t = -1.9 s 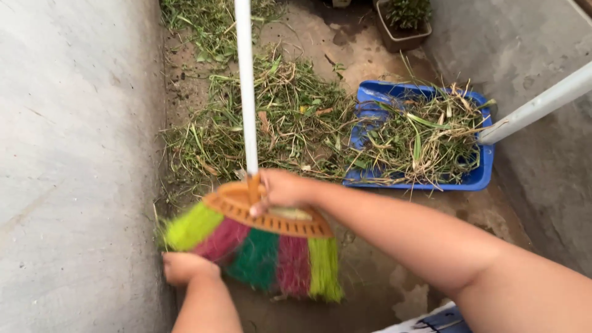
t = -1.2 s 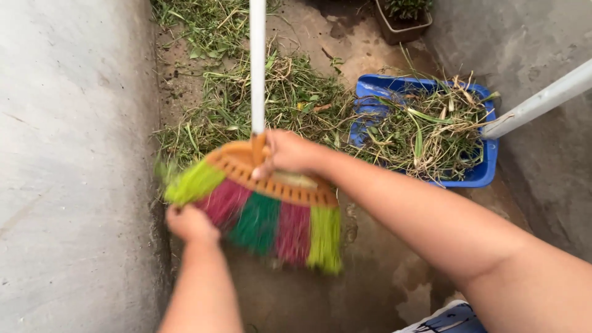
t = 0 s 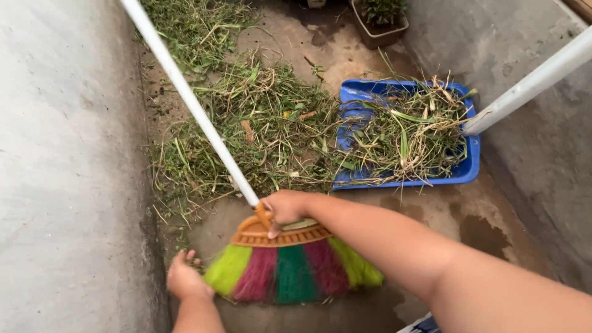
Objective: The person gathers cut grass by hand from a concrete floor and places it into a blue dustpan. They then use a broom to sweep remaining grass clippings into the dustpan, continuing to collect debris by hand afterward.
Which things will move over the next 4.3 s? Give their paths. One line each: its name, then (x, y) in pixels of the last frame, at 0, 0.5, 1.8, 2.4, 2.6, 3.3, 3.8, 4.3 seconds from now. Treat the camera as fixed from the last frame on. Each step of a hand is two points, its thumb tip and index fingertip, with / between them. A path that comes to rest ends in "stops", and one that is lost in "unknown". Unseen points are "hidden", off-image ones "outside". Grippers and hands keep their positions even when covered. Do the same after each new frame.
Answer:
broom with multicolored bristles and white handle: (273, 229) (261, 178) (247, 202) (240, 230) (243, 229) (224, 191) (259, 210) (259, 236)
left hand: (185, 253)/(186, 250) (140, 215)/(142, 207) (247, 173)/(227, 166) (243, 184)/(228, 186) (244, 183)/(231, 185) (203, 219)/(181, 208) (249, 233)/(223, 227) (220, 242)/(195, 253)
right hand: (269, 235)/(260, 221) (254, 188)/(251, 163) (245, 201)/(242, 189) (235, 224)/(239, 208) (241, 218)/(243, 207) (217, 202)/(211, 186) (251, 216)/(252, 203) (242, 247)/(243, 230)

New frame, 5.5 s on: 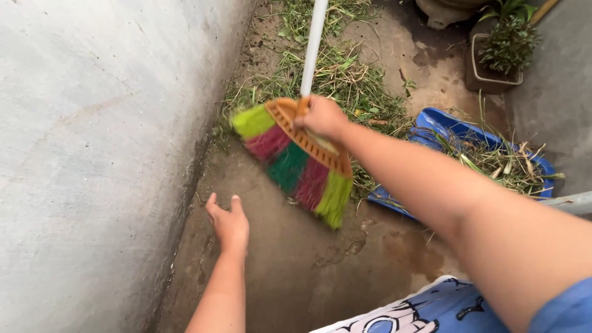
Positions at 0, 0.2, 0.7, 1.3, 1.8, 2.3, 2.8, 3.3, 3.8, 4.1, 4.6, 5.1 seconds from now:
broom with multicolored bristles and white handle: (301, 130) (283, 148) (308, 147) (281, 181) (300, 121) (306, 106) (276, 106) (299, 65) (296, 87) (276, 84) (309, 93) (307, 167)
left hand: (234, 198)/(213, 196) (224, 192)/(206, 195) (243, 202)/(220, 196) (237, 210)/(221, 207) (267, 228)/(233, 204) (280, 229)/(237, 206) (282, 219)/(236, 202) (281, 219)/(237, 200) (283, 223)/(240, 200) (283, 225)/(239, 201) (267, 215)/(241, 199) (230, 178)/(211, 172)
right hand: (284, 130)/(291, 119) (270, 143)/(275, 132) (294, 145)/(304, 134) (276, 176)/(281, 166) (290, 115)/(297, 106) (301, 104)/(304, 98) (270, 96)/(278, 91) (292, 53)/(298, 39) (290, 76)/(294, 71) (268, 74)/(269, 69) (301, 84)/(303, 77) (298, 157)/(303, 164)

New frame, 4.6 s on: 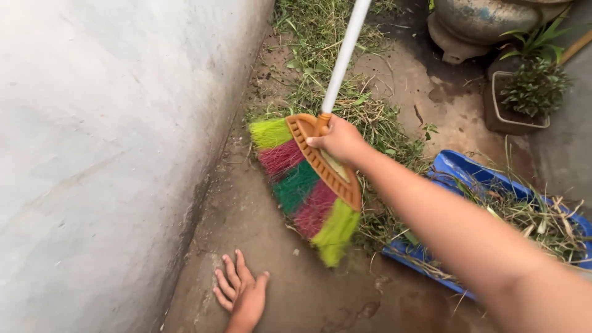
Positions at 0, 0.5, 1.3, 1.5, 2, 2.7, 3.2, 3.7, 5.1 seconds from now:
broom with multicolored bristles and white handle: (317, 153) (313, 237) (324, 232) (325, 199) (331, 245) (322, 228) (260, 255) (309, 193) (327, 199)
left hand: (266, 276)/(237, 254) (226, 241)/(204, 233) (224, 249)/(210, 242) (223, 245)/(213, 240) (238, 251)/(222, 253) (249, 253)/(225, 243) (224, 252)/(208, 253) (224, 249)/(220, 242) (216, 252)/(200, 246)
right hand: (308, 144)/(310, 135) (303, 226)/(309, 233) (311, 233)/(327, 218) (308, 206)/(321, 183) (313, 240)/(324, 227) (305, 227)/(325, 212) (249, 250)/(256, 236) (300, 184)/(304, 168) (310, 201)/(327, 182)

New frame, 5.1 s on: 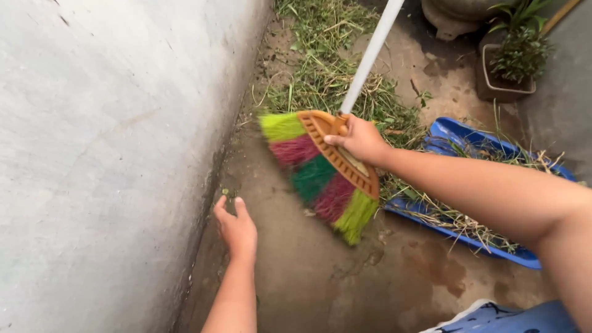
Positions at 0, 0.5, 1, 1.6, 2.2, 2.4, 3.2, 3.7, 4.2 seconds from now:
broom with multicolored bristles and white handle: (333, 148) (322, 185) (281, 245) (305, 212) (323, 153) (312, 226) (298, 116) (260, 115) (267, 141)
left hand: (237, 200)/(222, 198) (241, 217)/(226, 211) (260, 193)/(243, 179) (232, 205)/(214, 201) (241, 201)/(227, 199) (242, 200)/(224, 202) (326, 187)/(286, 149) (266, 163)/(251, 142) (263, 169)/(255, 162)
right hand: (318, 149)/(332, 135) (318, 165)/(323, 177) (269, 249)/(278, 235) (297, 208)/(303, 203) (309, 153)/(317, 138) (298, 230)/(306, 216) (296, 103)/(298, 83) (250, 124)/(253, 77) (254, 129)/(265, 106)

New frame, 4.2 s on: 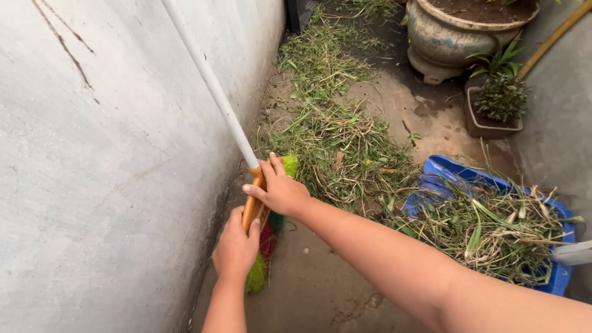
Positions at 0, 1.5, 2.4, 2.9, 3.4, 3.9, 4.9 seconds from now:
broom with multicolored bristles and white handle: (258, 194) (249, 178) (244, 199) (213, 205) (215, 203) (213, 201) (209, 213)
left hand: (255, 221)/(249, 213) (255, 195)/(244, 185) (231, 209)/(222, 199) (200, 215)/(196, 212) (202, 220)/(188, 209) (201, 208)/(186, 192) (248, 211)/(228, 203)
right hand: (244, 185)/(257, 162) (231, 160)/(223, 155) (251, 208)/(242, 174) (290, 226)/(278, 197) (305, 226)/(293, 198) (308, 226)/(301, 200) (300, 210)/(297, 190)

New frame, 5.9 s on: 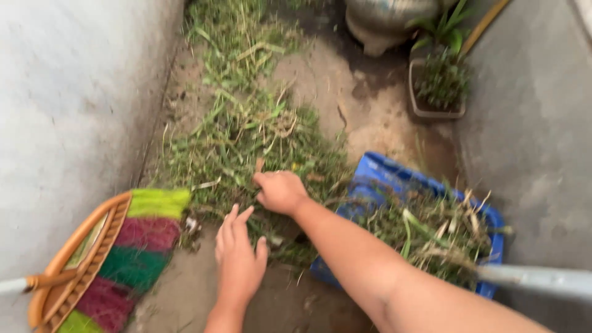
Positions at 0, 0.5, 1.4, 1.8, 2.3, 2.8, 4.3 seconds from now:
handful of cut grass: hidden (284, 149) (273, 171) (288, 170) (396, 202) (414, 242) (400, 210)
left hand: (260, 240)/(251, 211) (275, 205)/(266, 178) (272, 173)/(272, 160) (305, 187)/(293, 166) (371, 231)/(361, 194) (346, 267)/(344, 229) (271, 187)/(268, 176)
right hand: (262, 193)/(261, 187) (276, 146)/(284, 152) (309, 141)/(310, 150) (290, 147)/(295, 151) (382, 178)/(387, 184) (385, 277)/(376, 229) (274, 186)/(274, 186)

